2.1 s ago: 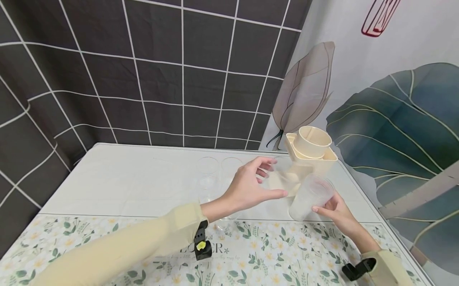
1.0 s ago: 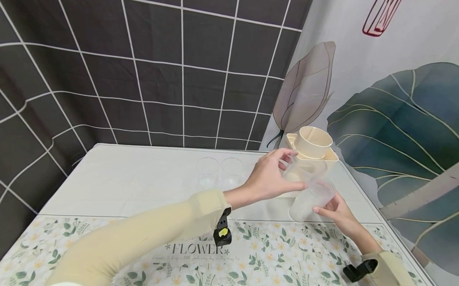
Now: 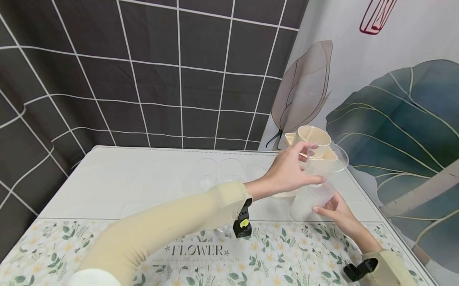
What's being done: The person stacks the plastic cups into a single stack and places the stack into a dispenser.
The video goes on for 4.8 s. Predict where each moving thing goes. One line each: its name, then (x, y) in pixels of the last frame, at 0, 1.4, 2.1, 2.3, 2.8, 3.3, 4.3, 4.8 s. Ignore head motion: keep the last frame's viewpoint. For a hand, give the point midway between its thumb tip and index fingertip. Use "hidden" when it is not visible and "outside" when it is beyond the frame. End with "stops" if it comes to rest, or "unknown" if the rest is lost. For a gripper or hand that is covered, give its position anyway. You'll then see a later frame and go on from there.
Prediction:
clear plastic cup: (324, 165) (326, 178) (324, 181) (324, 181) (321, 186) (320, 188) stops
left hand: (325, 162) (327, 175) (325, 178) (325, 179) (325, 179) (322, 179) (318, 181) (302, 184)

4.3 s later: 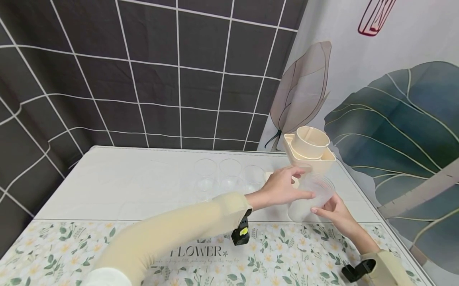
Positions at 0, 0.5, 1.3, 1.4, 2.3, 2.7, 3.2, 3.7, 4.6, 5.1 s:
clear plastic cup: hidden hidden (226, 213) (226, 213) (226, 213) (226, 211) (228, 214) (234, 214) (253, 208) (269, 196)
left hand: (317, 181) (300, 185) (262, 191) (257, 193) (230, 208) (230, 212) (235, 215) (236, 217) (256, 209) (274, 192)

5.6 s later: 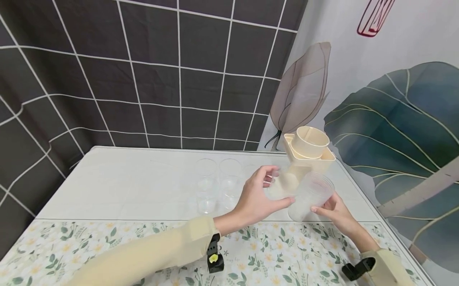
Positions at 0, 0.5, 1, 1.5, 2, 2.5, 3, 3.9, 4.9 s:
clear plastic cup: (283, 185) (296, 177) (304, 173) (310, 167) (317, 160) (328, 165) (329, 169) (321, 177) (319, 187)
left hand: (291, 183) (301, 174) (309, 167) (315, 161) (321, 156) (331, 162) (331, 164) (325, 172) (322, 180)

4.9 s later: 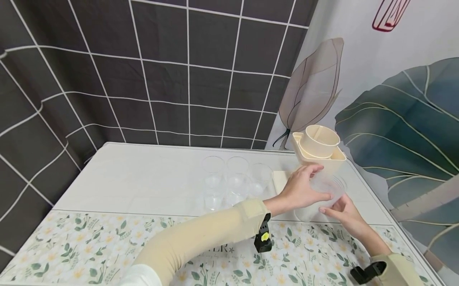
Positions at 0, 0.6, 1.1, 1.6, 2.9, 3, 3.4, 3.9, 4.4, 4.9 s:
left hand: (332, 181) (331, 180) (330, 180) (323, 186) (248, 181) (240, 177) (219, 180) (214, 185) stops

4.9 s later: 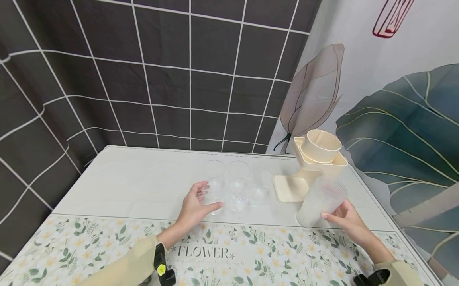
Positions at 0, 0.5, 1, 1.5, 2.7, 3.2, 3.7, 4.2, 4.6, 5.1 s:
clear plastic cup: (213, 198) (213, 198) (214, 195) (220, 193) (252, 191) (269, 188) (282, 188) (296, 187) (305, 185) (314, 177)
left hand: (216, 192) (215, 192) (216, 189) (223, 188) (259, 185) (275, 184) (289, 183) (302, 184) (309, 182) (317, 173)

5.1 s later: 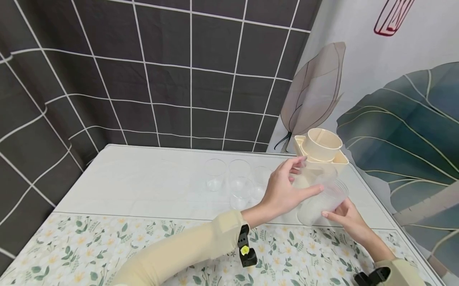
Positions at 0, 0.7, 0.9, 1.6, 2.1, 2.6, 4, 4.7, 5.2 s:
clear plastic cup: (316, 176) (327, 165) (334, 163) (344, 159) (349, 164) (344, 168) (334, 181) (333, 188) (331, 192)
left hand: (318, 172) (333, 160) (337, 158) (345, 155) (352, 160) (347, 162) (337, 176) (336, 181) (334, 184)

